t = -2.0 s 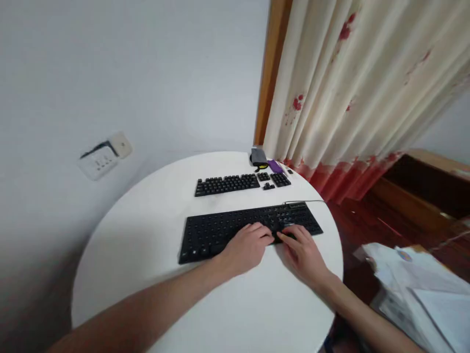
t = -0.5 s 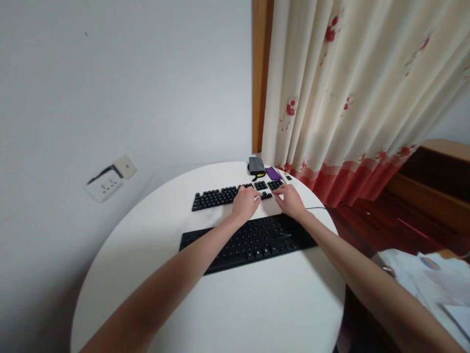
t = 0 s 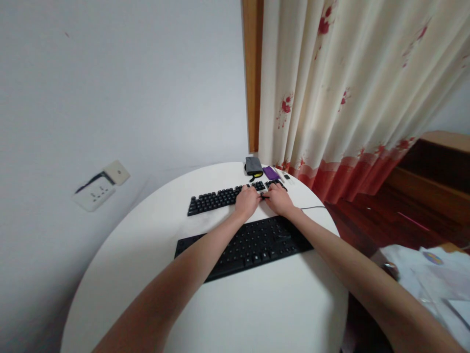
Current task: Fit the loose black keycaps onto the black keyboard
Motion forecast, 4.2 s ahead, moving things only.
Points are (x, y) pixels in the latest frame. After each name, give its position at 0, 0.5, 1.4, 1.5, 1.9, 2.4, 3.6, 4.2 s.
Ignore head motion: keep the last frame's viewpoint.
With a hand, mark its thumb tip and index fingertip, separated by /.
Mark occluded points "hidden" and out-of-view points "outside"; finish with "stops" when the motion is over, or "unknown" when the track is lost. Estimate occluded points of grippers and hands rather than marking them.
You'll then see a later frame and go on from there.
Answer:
black left-arrow keycap: (262, 205) (265, 212) (280, 252) (281, 252) hidden hidden hidden hidden
black down-arrow keycap: (264, 196) (269, 204) (293, 246) (292, 247) (290, 250) stops
left hand: (260, 198)/(260, 198) (264, 213)/(265, 212) (284, 251)/(287, 252) (284, 253)/(288, 252) (285, 253)/(287, 254) (285, 252)/(286, 254) (284, 255)/(284, 258) (278, 256)/(285, 253)
right hand: (266, 198)/(263, 197) (269, 203)/(267, 203) (295, 246)/(292, 244) (295, 247)/(291, 246) (295, 249)/(289, 249) (293, 253)/(288, 252) (294, 256)/(288, 253) (299, 257)/(288, 249)

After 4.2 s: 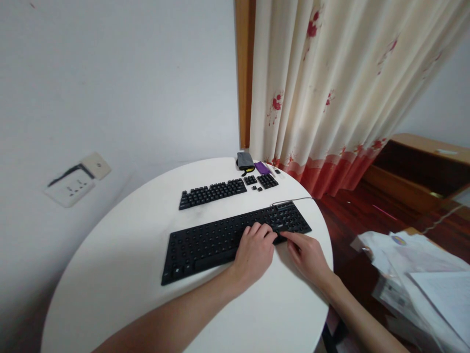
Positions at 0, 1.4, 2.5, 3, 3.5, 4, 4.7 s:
black up-arrow keycap: (254, 187) (254, 186) (277, 225) (280, 229) hidden hidden hidden
black right-arrow keycap: (260, 189) (260, 189) (291, 225) (292, 225) (287, 232) (285, 236) (286, 237)
left hand: (271, 242)/(277, 239) (256, 186)/(255, 185) (277, 225)/(279, 224) (280, 229)/(281, 231) (281, 232)/(280, 234) stops
right hand: (290, 242)/(280, 236) (263, 190)/(261, 188) (291, 226)/(290, 222) (293, 226)/(292, 221) (290, 234)/(284, 230) (289, 236)/(283, 236) (290, 235)/(288, 242)

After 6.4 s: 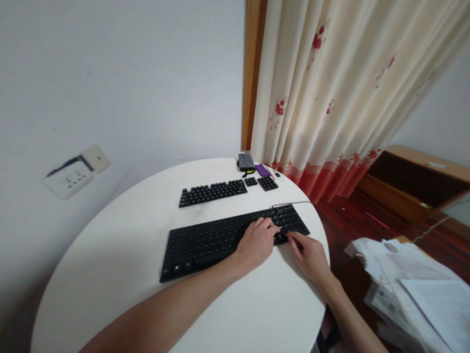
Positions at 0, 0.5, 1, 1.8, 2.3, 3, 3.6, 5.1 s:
wide black numpad zero keycap: (268, 188) (268, 188) (268, 188) (270, 186) (269, 191) (293, 227) (296, 233) hidden
black numpad decimal keycap: (273, 187) (273, 187) (273, 187) (274, 186) (275, 191) (303, 209) (304, 210) (302, 227)
left hand: (273, 234)/(280, 233) (276, 231)/(280, 230) (261, 209)/(265, 208) (270, 190)/(269, 189) (269, 191)/(267, 193) (293, 226)/(295, 229) (298, 232)/(297, 235) (298, 232)/(297, 234)
right hand: (291, 239)/(286, 237) (293, 238)/(288, 237) (297, 235)/(290, 236) (277, 187)/(273, 187) (276, 192)/(274, 193) (304, 209)/(302, 209) (304, 212)/(302, 210) (306, 230)/(300, 233)

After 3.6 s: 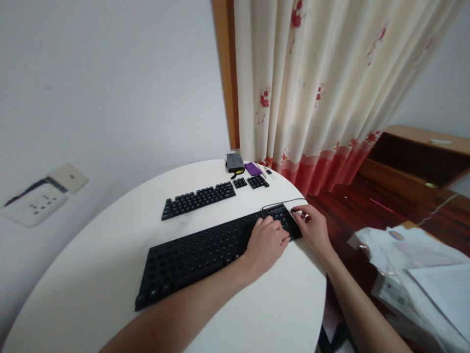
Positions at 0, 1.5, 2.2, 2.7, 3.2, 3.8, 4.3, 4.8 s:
black numpad decimal keycap: (295, 211) (293, 231) (294, 235) stops
right hand: (295, 213)/(294, 210) (298, 233)/(291, 237) (303, 240)/(294, 233) (303, 240)/(294, 233) (303, 241)/(294, 233) (303, 240)/(294, 235) (304, 240)/(295, 231) (299, 215)/(295, 211)

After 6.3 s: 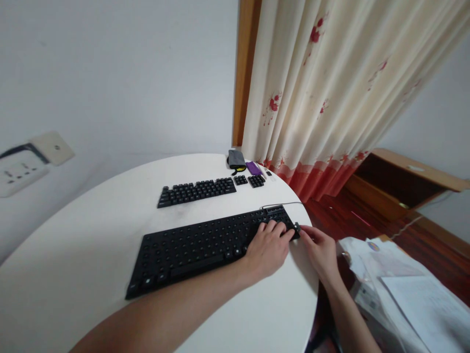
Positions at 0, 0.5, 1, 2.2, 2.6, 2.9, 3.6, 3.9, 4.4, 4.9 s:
left hand: (289, 242)/(294, 233) (288, 244)/(293, 236) (288, 245)/(293, 236) (286, 243)/(287, 239) (285, 244)/(287, 239) (279, 231)/(283, 231) (137, 189)/(142, 186) (152, 202)/(157, 202) (146, 209)/(153, 205) (158, 215)/(165, 206)
right hand: (302, 231)/(300, 228) (298, 234)/(296, 230) (297, 234)/(293, 230) (308, 243)/(297, 232) (308, 240)/(301, 226) (309, 240)/(302, 225) (220, 278)/(204, 264) (225, 264)/(205, 261) (196, 227)/(189, 222) (174, 208)/(174, 209)

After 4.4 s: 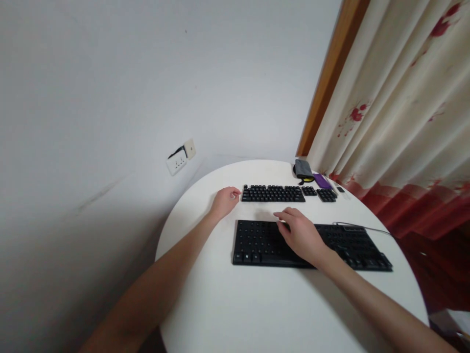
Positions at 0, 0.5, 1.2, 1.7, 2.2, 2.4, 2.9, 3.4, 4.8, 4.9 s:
black letter keycap: (250, 199) (248, 202) (245, 207) (242, 213) (247, 246) (250, 245) (250, 247) (251, 248) hidden hidden
long black shift keycap: (245, 199) (246, 201) (252, 204) (260, 215) (276, 241) (277, 242) (276, 243) (276, 243) (245, 250) (245, 250)
left hand: (237, 196)/(241, 195) (244, 204)/(249, 197) (241, 207)/(243, 208) (239, 216)/(242, 212) (241, 251)/(249, 248) (241, 251)/(251, 246) (244, 255)/(252, 249) (245, 252)/(244, 241) (239, 250)/(234, 244) (239, 250)/(233, 244)
right hand: (281, 221)/(273, 216) (256, 201)/(254, 201) (252, 202)/(253, 205) (259, 217)/(256, 213) (272, 240)/(267, 237) (272, 243)/(267, 240) (271, 243)/(266, 241) (271, 243)/(264, 234) (257, 254)/(248, 249) (258, 254)/(248, 249)

